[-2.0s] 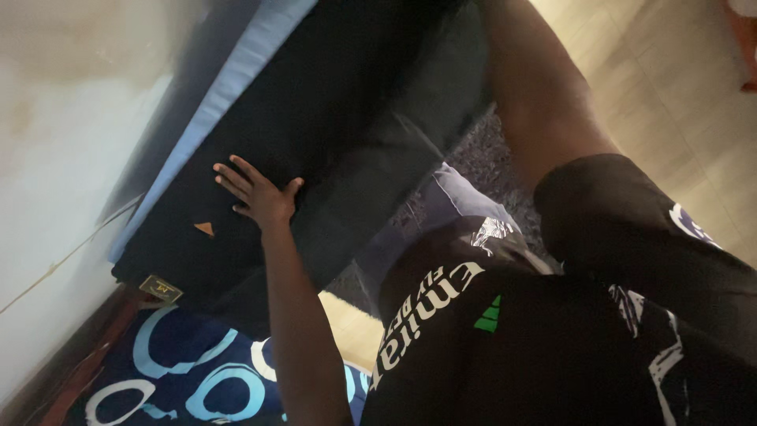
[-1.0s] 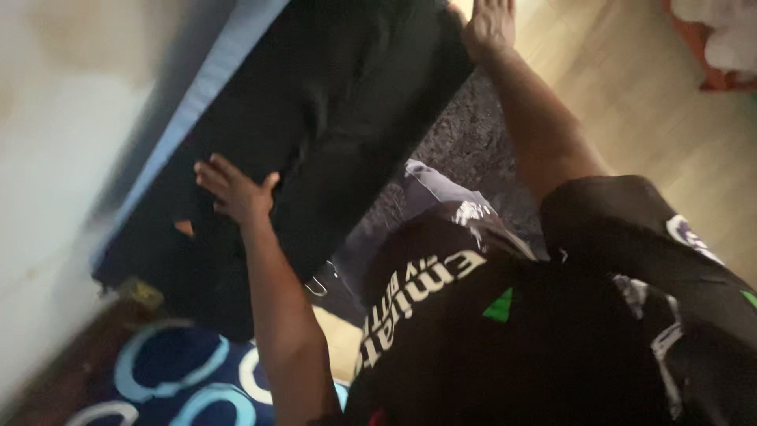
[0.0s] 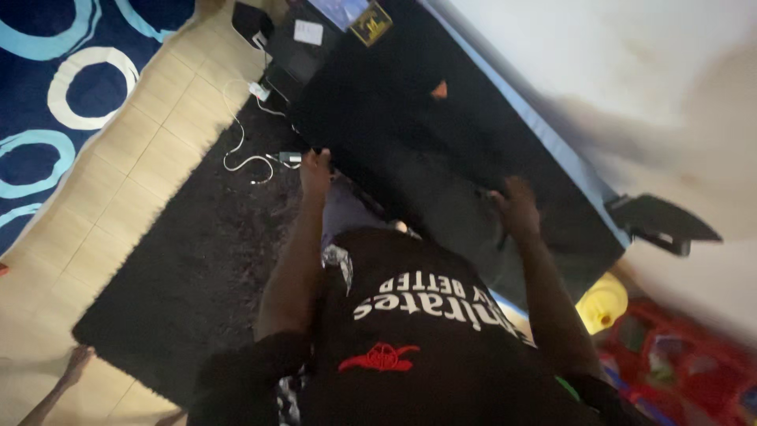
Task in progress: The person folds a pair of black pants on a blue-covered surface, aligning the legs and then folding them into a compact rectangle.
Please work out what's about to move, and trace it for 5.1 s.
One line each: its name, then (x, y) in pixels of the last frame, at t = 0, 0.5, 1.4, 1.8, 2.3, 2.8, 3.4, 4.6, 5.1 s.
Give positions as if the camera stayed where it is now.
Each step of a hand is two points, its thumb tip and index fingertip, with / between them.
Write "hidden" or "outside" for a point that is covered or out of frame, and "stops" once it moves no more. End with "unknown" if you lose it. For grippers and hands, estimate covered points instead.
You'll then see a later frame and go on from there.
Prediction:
black pants: (444, 172) (411, 143) (399, 117) (416, 88) (445, 100) (402, 216) (374, 115) (299, 33) outside
left hand: (324, 141)/(310, 139) (311, 146)/(313, 151) (319, 141)/(315, 146) (316, 131)/(312, 115) (288, 69)/(305, 55) (202, 42)/(226, 35) outside (79, 27)/(129, 19) (320, 9)/(348, 30)
right hand: (489, 191)/(507, 176) (399, 56)/(417, 28) (422, 48)/(434, 33) (467, 121)/(482, 112) (576, 241)/(590, 243) (511, 278)/(515, 270) (547, 319)/(539, 302) (487, 278)/(506, 238) (446, 94)/(457, 58)

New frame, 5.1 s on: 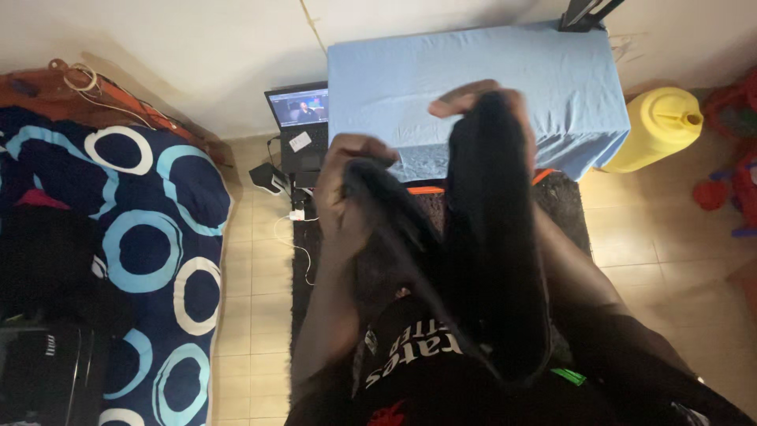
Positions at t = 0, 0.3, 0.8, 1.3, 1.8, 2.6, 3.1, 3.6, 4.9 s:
black pants: (479, 248) (449, 236) (442, 162) (440, 154) (447, 184) (490, 153) (552, 116) (592, 19) (501, 160)
left hand: (364, 174)/(381, 161) (393, 156)/(410, 150) (376, 156)/(375, 158) (413, 173)/(395, 138) (439, 249)/(400, 161) (507, 177)/(508, 166) (556, 134)/(560, 119) outside (373, 195)/(354, 191)
right hand: (480, 127)/(462, 97) (401, 181)/(402, 87) (533, 153)/(508, 144) (473, 169)/(487, 138) (475, 185)/(473, 160) (477, 223)/(492, 201) (584, 200)/(597, 189) outside (619, 154)/(603, 145)

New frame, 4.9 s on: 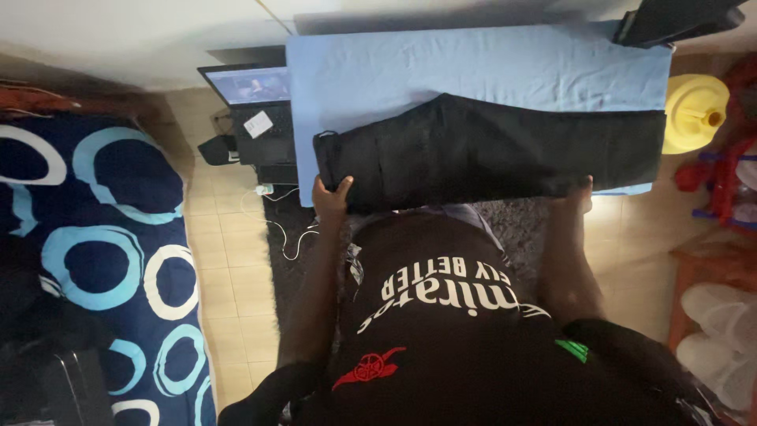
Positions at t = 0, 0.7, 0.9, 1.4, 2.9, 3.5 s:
black pants: (485, 151) (495, 137) (493, 113) (479, 125) (471, 119) (452, 117)
left hand: (351, 177)/(331, 170) (337, 157)/(320, 153) (310, 146)/(293, 143) (301, 163)/(309, 180) (314, 164)/(316, 172) (358, 93)/(358, 84)
right hand: (601, 156)/(587, 145) (683, 165)/(677, 139) (656, 176)/(665, 145) (566, 144)/(552, 140) (605, 138)/(589, 130) (515, 98)/(520, 73)

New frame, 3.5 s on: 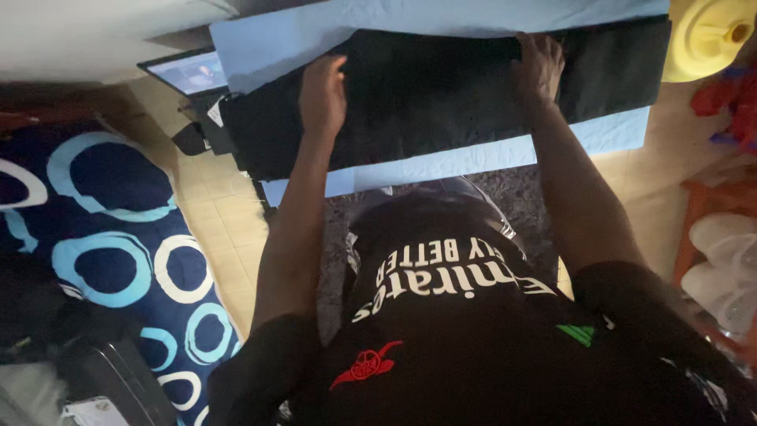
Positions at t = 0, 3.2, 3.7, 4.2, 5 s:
black pants: (444, 92) (512, 79) (512, 79) (472, 100) (498, 89)
left hand: (335, 71)/(335, 60) (450, 139)/(413, 76) (449, 147)/(416, 83) (441, 154)/(422, 85) (427, 149)/(409, 84)

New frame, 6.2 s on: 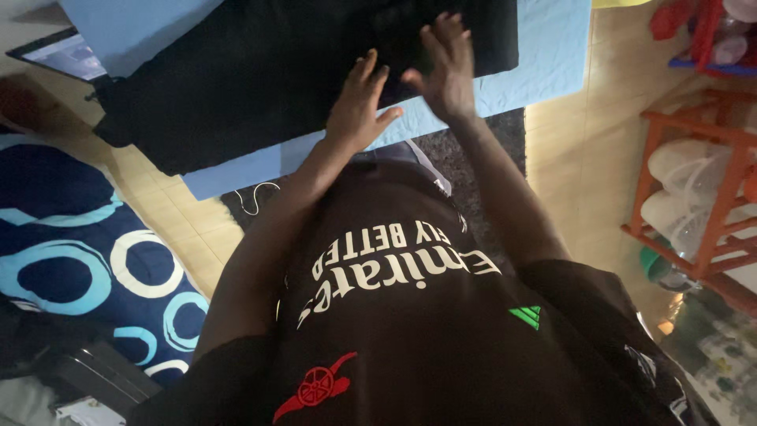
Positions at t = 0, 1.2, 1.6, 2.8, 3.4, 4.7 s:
black pants: (313, 65) (309, 74) (301, 74) (316, 72) (322, 72) (240, 65)
left hand: (399, 110)/(381, 64) (356, 49)/(348, 45) (360, 48)/(354, 37) (390, 124)/(402, 51) (379, 142)/(381, 92) (259, 78)/(262, 79)
right hand: (403, 84)/(423, 31) (476, 89)/(498, 28) (499, 77)/(513, 38) (493, 13)/outside (513, 46)/(552, 20) (322, 147)/(323, 128)

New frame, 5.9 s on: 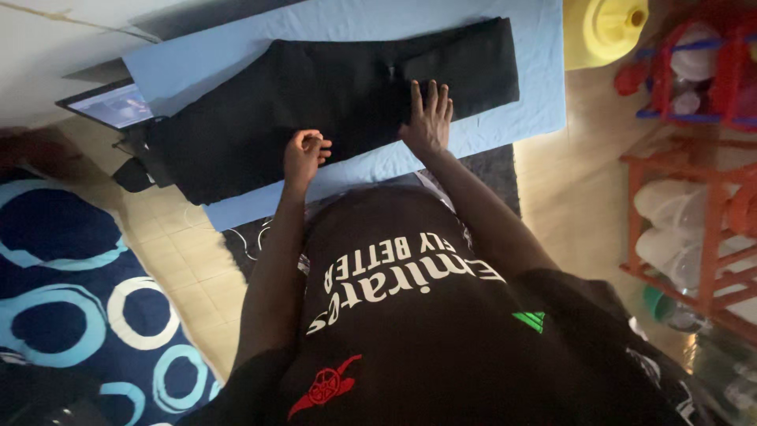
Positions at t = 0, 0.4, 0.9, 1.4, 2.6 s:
black pants: (337, 104) (369, 94) (392, 83) (383, 88) (383, 81)
left hand: (321, 133)/(321, 130) (322, 132)/(324, 130) (323, 132)/(325, 131) (324, 131)/(325, 130) (411, 103)/(403, 95)
right hand: (401, 125)/(418, 79) (551, 62)/(558, 46) (621, 29)/(634, 0) (487, 84)/(504, 59) (575, 45)/(582, 50)

